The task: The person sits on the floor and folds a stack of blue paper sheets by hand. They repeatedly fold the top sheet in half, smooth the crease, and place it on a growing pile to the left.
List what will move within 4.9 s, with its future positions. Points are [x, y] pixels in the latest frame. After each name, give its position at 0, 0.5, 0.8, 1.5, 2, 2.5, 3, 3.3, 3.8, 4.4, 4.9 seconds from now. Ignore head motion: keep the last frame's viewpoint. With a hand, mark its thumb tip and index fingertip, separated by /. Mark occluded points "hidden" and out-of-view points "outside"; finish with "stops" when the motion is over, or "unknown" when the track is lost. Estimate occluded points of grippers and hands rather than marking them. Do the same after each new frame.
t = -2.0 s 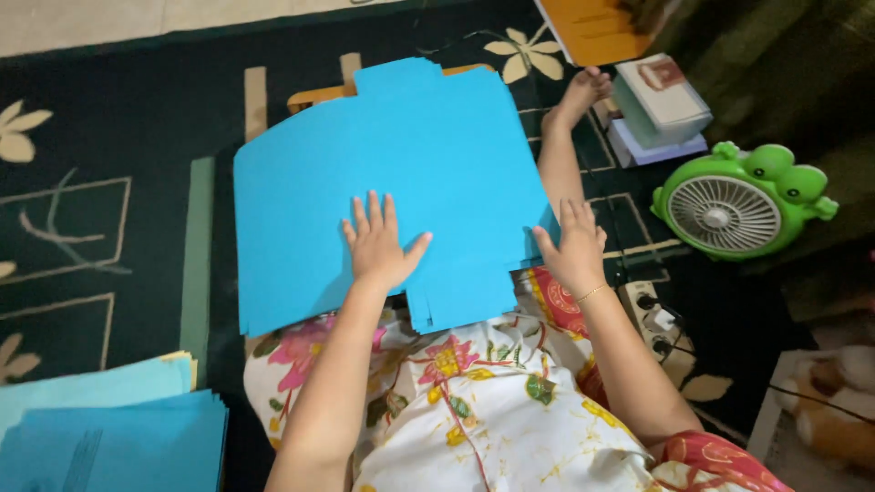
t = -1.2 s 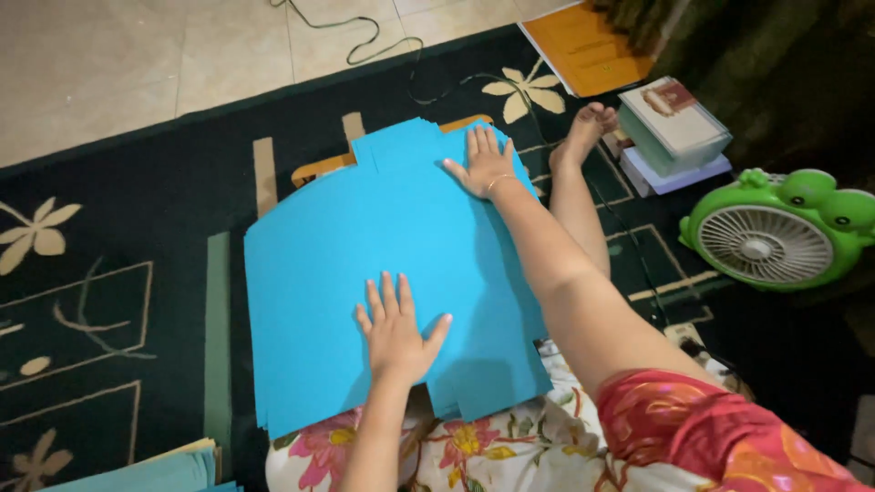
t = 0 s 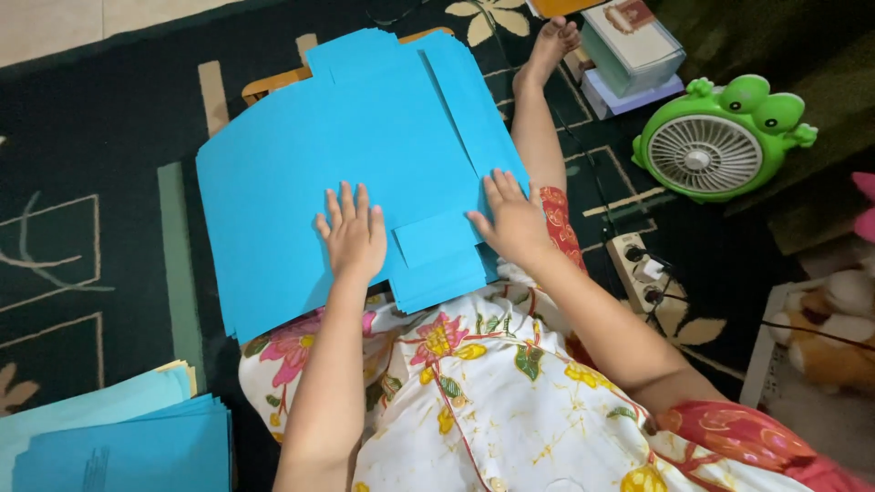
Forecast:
blue paper folder sheet: [369, 178] [372, 179] [364, 181] [350, 180] [362, 186] [358, 192] [356, 159] [421, 144] [419, 149] stops
left hand: [376, 207]/[361, 189] [377, 212]/[364, 193] [390, 217]/[366, 195] [389, 215]/[361, 188] [317, 233]/[287, 215] [231, 321]/[210, 336] [210, 261]/[251, 206] [441, 206]/[425, 170] [446, 218]/[426, 182] [434, 212]/[420, 184] [396, 202]/[376, 181]
right hand: [470, 213]/[486, 179] [394, 237]/[387, 202] [399, 146]/[404, 107] [395, 57]/[399, 73] [339, 107]/[340, 79] [364, 91]/[363, 67] [507, 78]/[483, 81] [542, 113]/[502, 119] [417, 154]/[413, 126] [432, 121]/[447, 92] [430, 234]/[428, 196]

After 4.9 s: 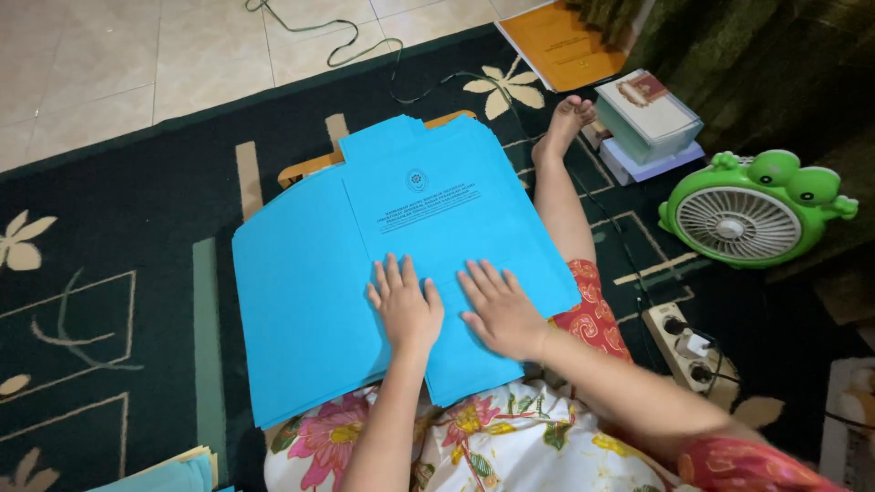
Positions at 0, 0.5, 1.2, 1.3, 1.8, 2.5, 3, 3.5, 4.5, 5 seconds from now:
left hand: [428, 283]/[408, 262] [429, 288]/[413, 262] [425, 286]/[410, 261] [425, 287]/[410, 262] [427, 289]/[413, 264] [427, 287]/[410, 261] [441, 272]/[412, 246] [404, 188]/[376, 168] [458, 213]/[438, 186] [413, 224]/[374, 209]
right hand: [464, 316]/[460, 276] [433, 154]/[449, 130] [481, 307]/[481, 268] [461, 307]/[455, 269] [421, 169]/[425, 142] [493, 280]/[498, 242] [451, 210]/[454, 183] [453, 211]/[456, 184] [467, 201]/[457, 188] [468, 204]/[458, 192]

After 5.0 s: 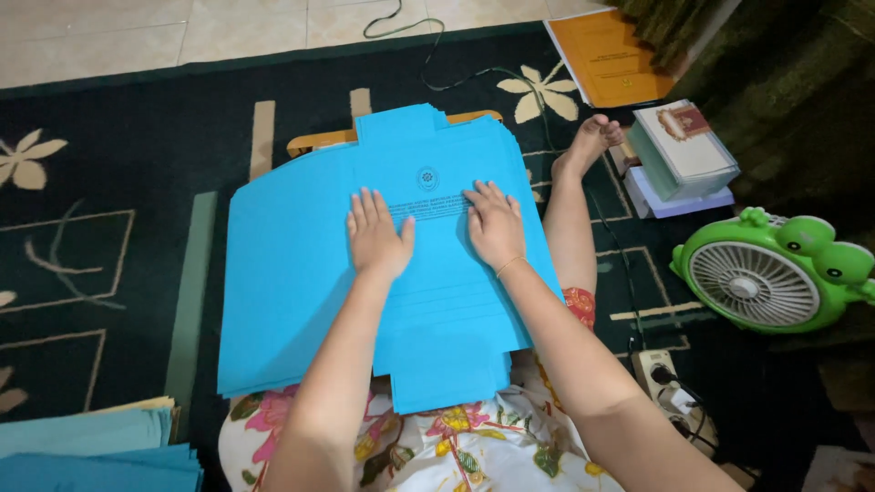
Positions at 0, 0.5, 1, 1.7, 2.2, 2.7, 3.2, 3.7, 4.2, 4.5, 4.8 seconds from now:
blue paper folder sheet: [448, 243] [454, 245] [449, 239] [453, 242] [451, 243] [369, 311] outside outside outside stops
blue paper folder sheet: [287, 267] [287, 267] [287, 267] [287, 267] [287, 267] [287, 267] [287, 267] [287, 267] [287, 267] [287, 267] [389, 250]
left hand: [412, 219]/[376, 196] [477, 340]/[446, 296] [458, 199]/[445, 161] [444, 312]/[402, 276] [434, 218]/[397, 192] [328, 376]/[274, 360] outside outside [354, 325]/[316, 287] [406, 293]/[371, 254] [405, 295]/[374, 258]
right hand: [472, 209]/[465, 194] [472, 210]/[466, 192] [476, 211]/[467, 197] [474, 208]/[466, 195] [477, 207]/[467, 197] [378, 266]/[388, 235] [231, 405]/[225, 377] outside/[201, 480] [438, 293]/[439, 266] [460, 282]/[483, 245] [449, 179]/[468, 149]

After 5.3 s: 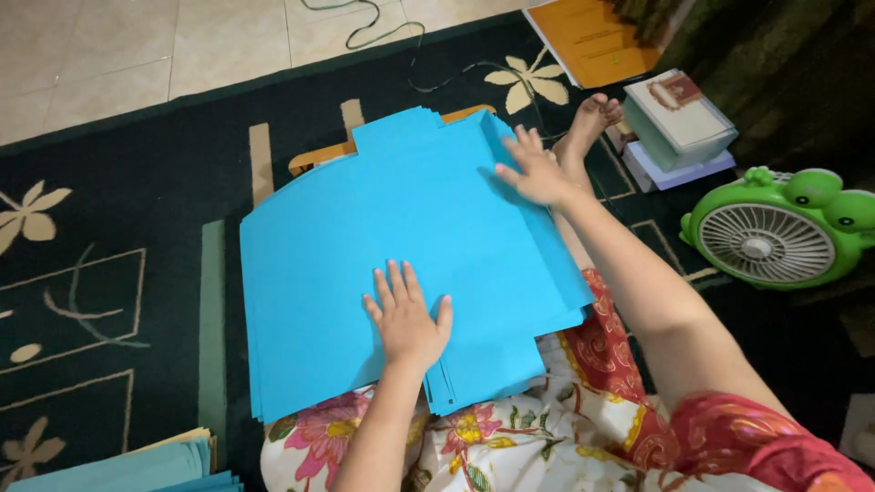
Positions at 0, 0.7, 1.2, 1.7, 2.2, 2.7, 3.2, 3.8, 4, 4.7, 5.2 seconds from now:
blue paper folder sheet: [407, 260] [398, 259] [404, 249] [399, 231] [404, 233] [398, 244] [395, 253] [406, 270] [403, 267] [413, 278] [407, 264]
left hand: [446, 300]/[406, 268] [450, 292]/[407, 259] [446, 290]/[399, 259] [424, 282]/[401, 256] [410, 281]/[400, 255] [432, 294]/[403, 258] [469, 371]/[441, 270] [455, 315]/[439, 273] [443, 301]/[435, 268] [382, 297]/[351, 275] [265, 377]/[240, 396]
right hand: [495, 168]/[505, 141] [441, 132]/[469, 106] [527, 320]/[531, 274] [521, 311]/[532, 276] [427, 322]/[434, 279] [446, 208]/[453, 182] [445, 206]/[445, 178] [420, 148]/[437, 123] [441, 127]/[437, 121] [398, 154]/[411, 123] [406, 159]/[414, 132]

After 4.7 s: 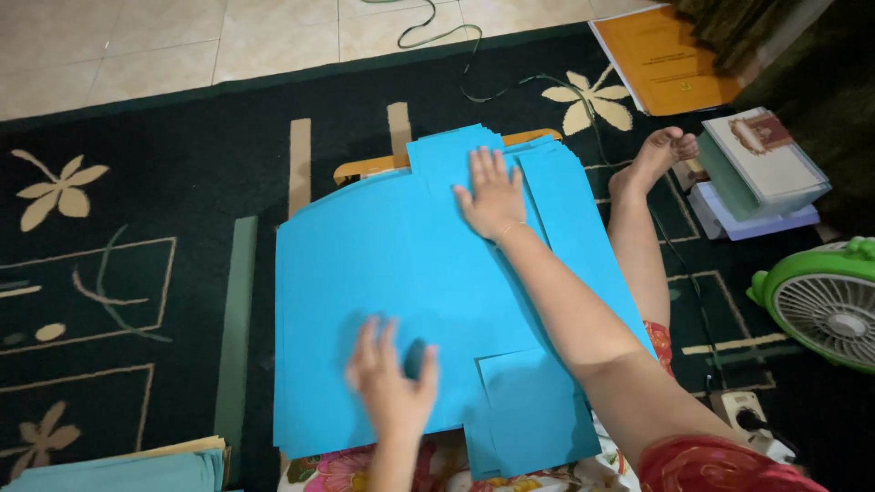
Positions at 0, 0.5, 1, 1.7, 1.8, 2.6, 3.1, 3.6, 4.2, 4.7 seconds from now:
blue paper folder sheet: [444, 301] [444, 291] [462, 309] [527, 287] [527, 284] [527, 286] [524, 286] [521, 282] [525, 286] [509, 279]
left hand: [429, 349]/[398, 320] [291, 411]/[263, 425] outside/[387, 371] [536, 389]/[512, 333] [536, 389]/[512, 331] [537, 389]/[513, 333] [539, 394]/[515, 335] [539, 393]/[513, 336] [516, 377]/[514, 337] [513, 247]/[497, 215]
right hand: [456, 183]/[472, 150] [462, 189]/[473, 159] [513, 176]/[529, 164] [511, 305]/[527, 259] [486, 276]/[497, 233] [564, 329]/[580, 284] [500, 283]/[489, 245] [541, 226]/[559, 195] [517, 326]/[506, 283] [524, 193]/[534, 167]

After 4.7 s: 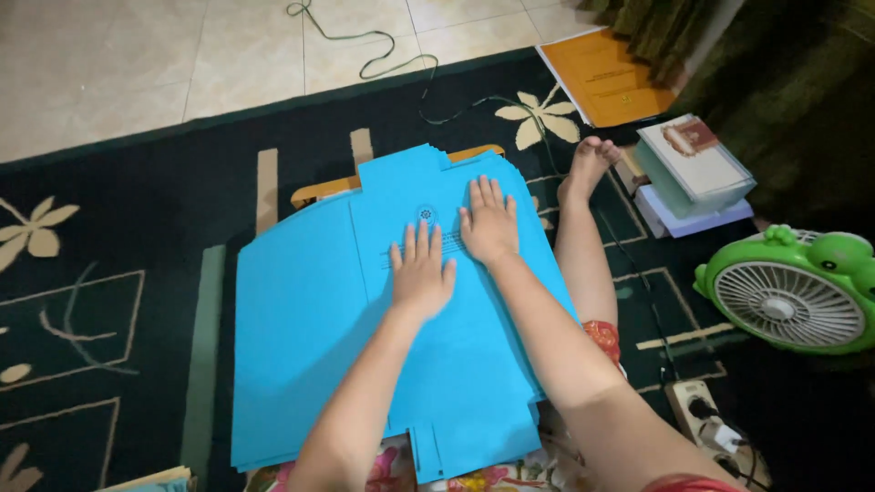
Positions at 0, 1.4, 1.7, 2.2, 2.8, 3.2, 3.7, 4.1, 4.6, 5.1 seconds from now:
blue paper folder sheet: [454, 290] [458, 282] [456, 285] [458, 284] [457, 284] [449, 289] [451, 303] [306, 378] [418, 305] [425, 294]
left hand: [451, 260]/[438, 230] [425, 212]/[389, 187] [412, 270]/[368, 250] [497, 366]/[475, 315] [418, 244]/[372, 225] [445, 382]/[396, 348] [393, 397]/[359, 372] outside [380, 425]/[345, 394] [345, 447]/[315, 415]
right hand: [463, 208]/[473, 184] [470, 205]/[475, 183] [468, 208]/[474, 185] [467, 209]/[472, 187] [470, 209]/[475, 187] [477, 210]/[479, 197] [520, 371]/[534, 326] [415, 419]/[396, 370] [516, 374]/[519, 329] [560, 260]/[591, 231]

